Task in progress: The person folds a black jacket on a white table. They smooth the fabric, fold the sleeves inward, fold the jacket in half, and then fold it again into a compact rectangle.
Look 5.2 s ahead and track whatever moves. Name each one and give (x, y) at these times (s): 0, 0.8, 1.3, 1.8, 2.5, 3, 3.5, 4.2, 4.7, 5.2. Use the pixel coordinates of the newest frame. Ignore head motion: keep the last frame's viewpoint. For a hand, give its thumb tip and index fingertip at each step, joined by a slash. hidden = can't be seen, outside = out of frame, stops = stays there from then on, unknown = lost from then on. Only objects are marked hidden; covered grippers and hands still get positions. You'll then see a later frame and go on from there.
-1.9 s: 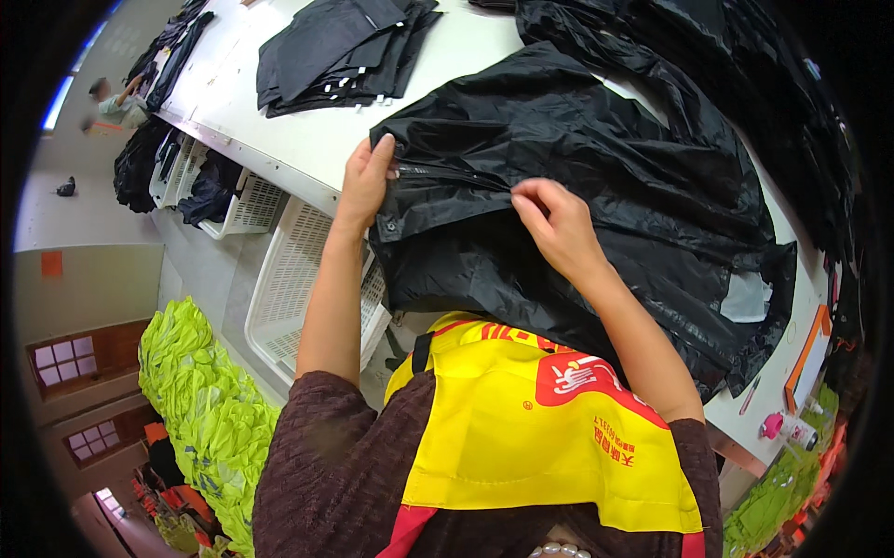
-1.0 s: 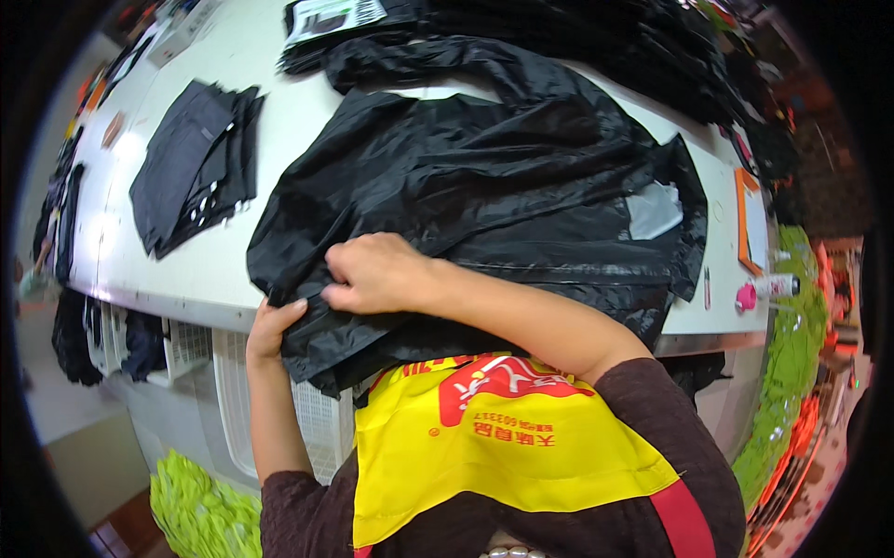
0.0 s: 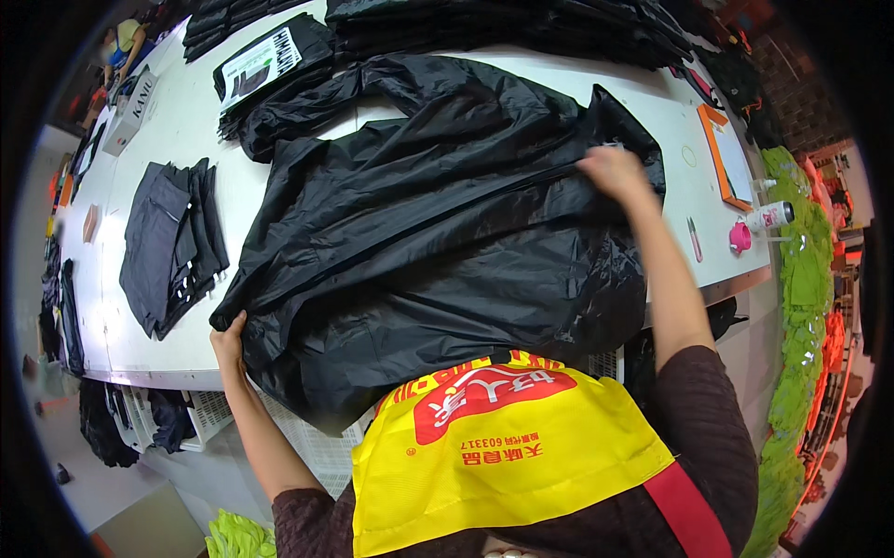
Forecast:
black jacket: (440, 230) (432, 210) (434, 207) (407, 178) (420, 185) (441, 185) (449, 180) (436, 192) (411, 189) (413, 194)
left hand: (243, 314)/(238, 308) (297, 159)/(283, 169) (307, 171)/(292, 179) (176, 130)/(181, 133) (320, 172)/(309, 159) (517, 163)/(504, 153) (500, 167)/(495, 162) (504, 167)/(494, 162) (292, 226)/(288, 225) (261, 250)/(260, 252)
right hand: (582, 163)/(590, 167) (556, 103)/(577, 83) (553, 109)/(556, 104) (574, 50)/(586, 44) (549, 151)/(547, 132) (604, 150)/(609, 141) (607, 153)/(607, 149) (612, 153)/(620, 147) (374, 195)/(373, 188) (379, 198)/(377, 191)

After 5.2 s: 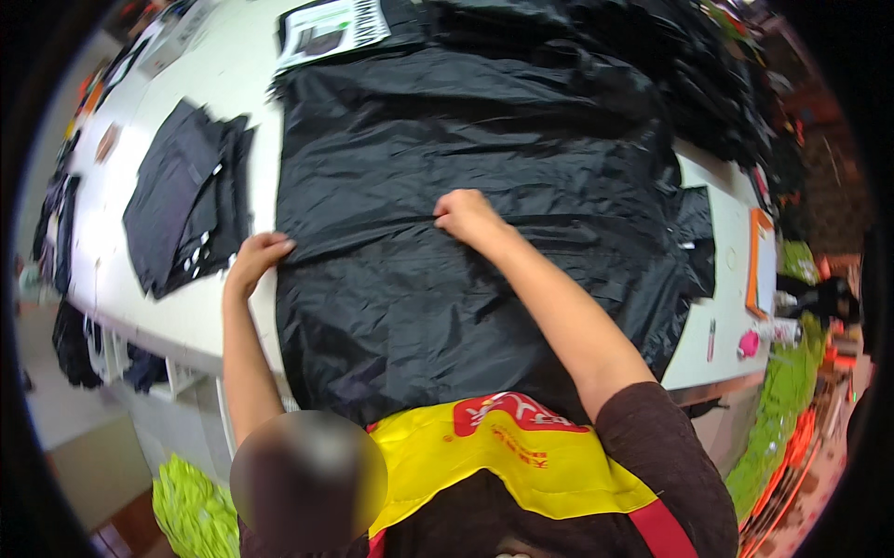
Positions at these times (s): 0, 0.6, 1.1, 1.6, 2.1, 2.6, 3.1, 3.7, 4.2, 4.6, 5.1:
black jacket: (475, 230) (499, 226) (509, 210) (511, 217) (514, 242) (463, 277) (301, 449) (589, 282) (498, 238) (508, 247) (510, 243)
left hand: (291, 245)/(287, 243) (283, 244)/(276, 241) (285, 241)/(278, 244) (289, 233)/(281, 230) (577, 392)/(566, 343) (382, 384)/(395, 362) unknown
right hand: (439, 224)/(436, 215) (440, 222)/(436, 220) (432, 231)/(431, 224) (467, 244)/(467, 221) (661, 320)/(647, 316) (659, 304)/(681, 274) (516, 432)/(503, 426) (655, 385)/(648, 365) (699, 324)/(712, 321) (648, 245)/(660, 235) (609, 411)/(606, 402)

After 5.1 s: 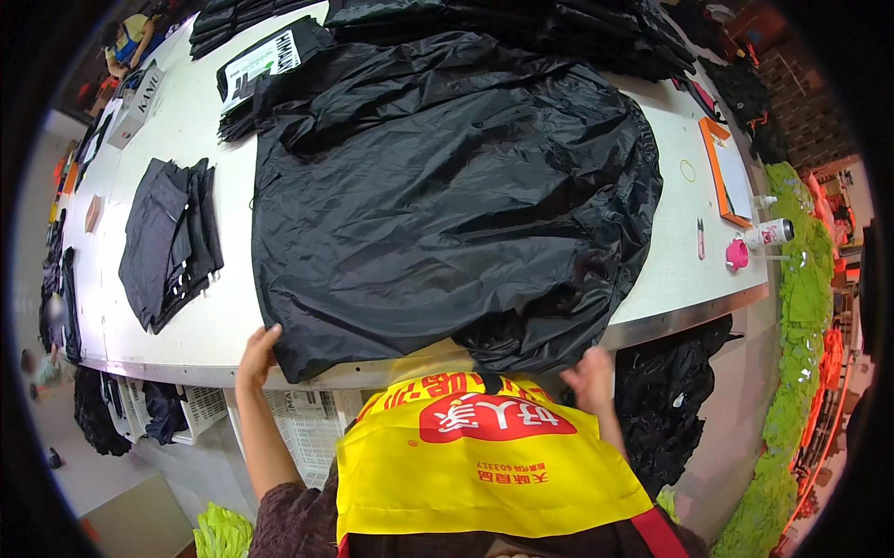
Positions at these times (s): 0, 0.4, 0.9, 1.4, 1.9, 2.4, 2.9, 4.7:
black jacket: (447, 209) (443, 213) (442, 226) (441, 205) (436, 187) (441, 190) (441, 204) (459, 215)
left hand: (279, 324)/(285, 325) (232, 282)/(244, 285) (311, 285)/(294, 266) (337, 253)/(316, 231) (333, 201)/(301, 180) (327, 304)/(296, 281) (517, 328)/(521, 290) (262, 269)/(263, 262)
right hand: (590, 350)/(586, 343) (735, 328)/(725, 314) (623, 281)/(640, 257) (594, 208)/(613, 188) (570, 161)/(592, 141) (610, 247)/(635, 230) (634, 355)/(613, 350) (551, 341)/(549, 336)

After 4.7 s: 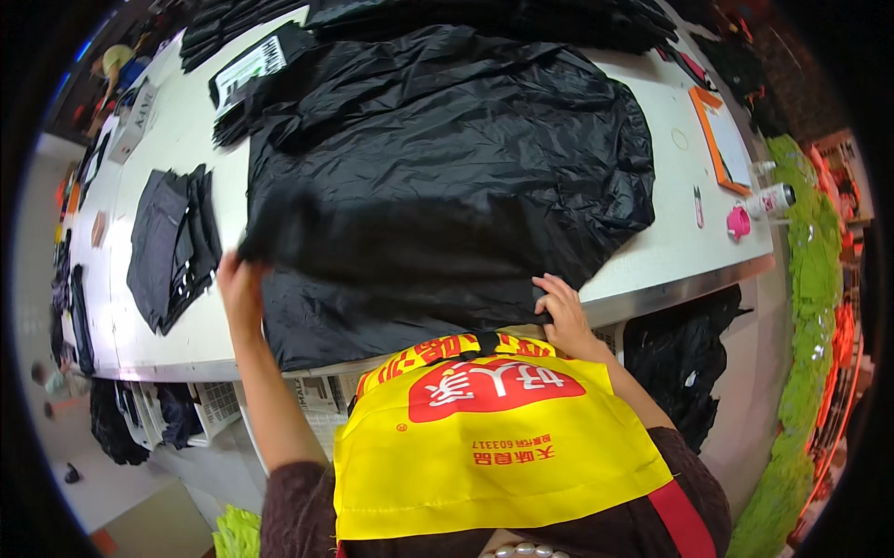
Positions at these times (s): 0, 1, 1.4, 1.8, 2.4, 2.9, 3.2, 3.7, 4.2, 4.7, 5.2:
black jacket: (440, 195) (430, 204) (401, 203) (401, 203) (392, 203) (397, 205) (409, 202) (420, 206) (429, 215) (442, 221) (446, 209)
left hand: (257, 261)/(257, 254) (288, 301)/(290, 303) (253, 325)/(260, 321) (98, 398)/(102, 397) (285, 363)/(289, 348) (280, 310)/(279, 292) (238, 314)/(228, 303) (306, 381)/(299, 340) (296, 381)/(303, 352) (234, 345)/(235, 350) (309, 285)/(293, 266)
right hand: (545, 317)/(542, 311) (525, 275)/(529, 226) (519, 309)/(515, 254) (520, 305)/(513, 252) (524, 306)/(515, 254) (524, 308)/(513, 255) (517, 308)/(510, 254) (591, 276)/(564, 246) (595, 252)/(574, 232) (609, 255)/(619, 261) (597, 229)/(613, 227)

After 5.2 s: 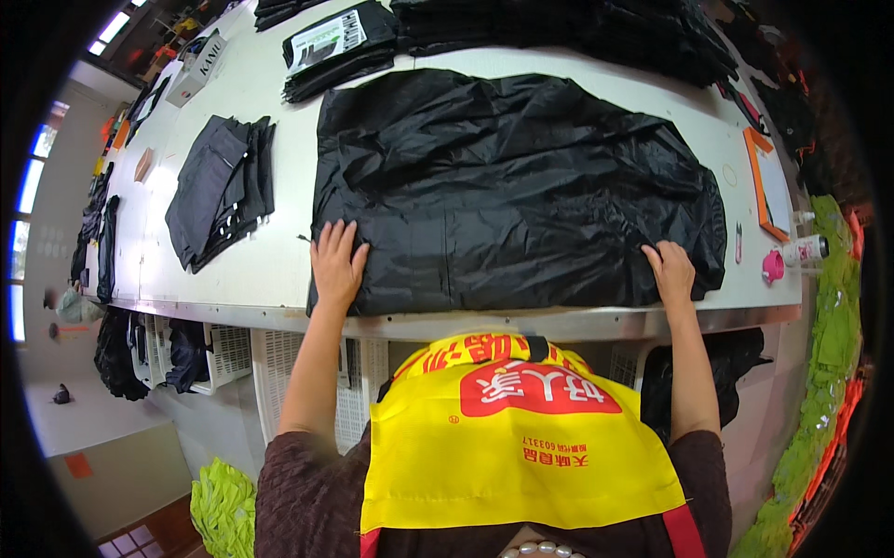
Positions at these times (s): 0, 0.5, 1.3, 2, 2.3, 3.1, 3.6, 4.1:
black jacket: (510, 198) (507, 204) (496, 206) (479, 170) (485, 171) (496, 154) (526, 142) (489, 173)
left hand: (359, 246)/(347, 224) (370, 272)/(355, 248) (331, 8)/(332, 4) (321, 97)/(330, 103) (319, 120)/(311, 123) (563, 129)/(556, 101) (570, 133)/(563, 106) (346, 193)/(326, 186)
right hand: (647, 247)/(661, 248) (654, 271)/(667, 249) (644, 84)/(650, 93) (643, 96)/(651, 113) (643, 93)/(653, 108) (541, 23)/(554, 7) (491, 124)/(484, 97) (638, 194)/(650, 149)

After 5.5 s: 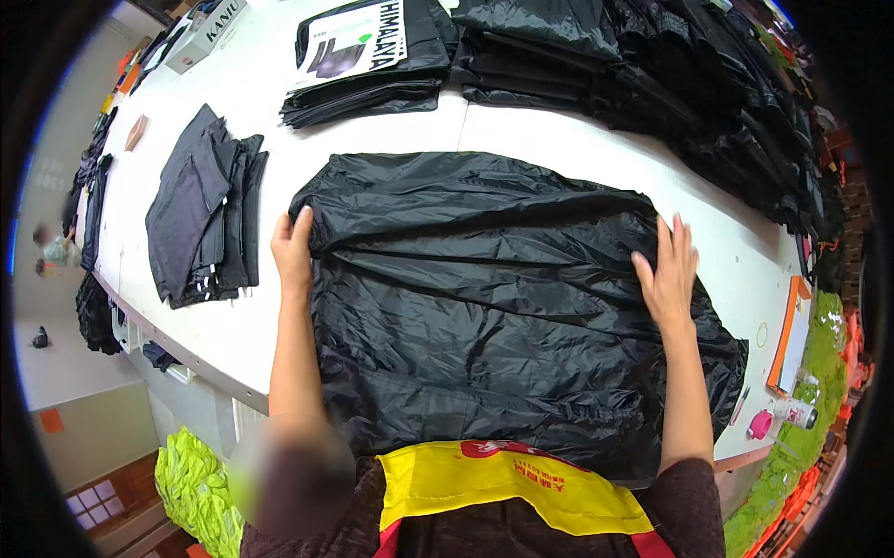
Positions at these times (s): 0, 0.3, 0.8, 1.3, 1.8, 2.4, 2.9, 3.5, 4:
black jacket: (496, 307) (508, 307) (515, 316) (483, 418) (511, 409) (532, 356) (542, 361) (583, 366) (572, 365)
left hand: (314, 206)/(318, 200) (330, 207)/(320, 220) (349, 193)/(336, 171) (271, 322)/(264, 308) (305, 376)/(303, 370) (327, 343)/(314, 327) (360, 368)/(364, 346) (516, 383)/(504, 367) (510, 383)/(498, 369)
right hand: (641, 257)/(667, 221) (683, 314)/(716, 305) (675, 276)/(686, 247) (700, 413)/(704, 409) (564, 478)/(580, 443) (575, 422)/(586, 380) (429, 396)/(419, 372) (662, 161)/(668, 120) (731, 57)/(729, 33)

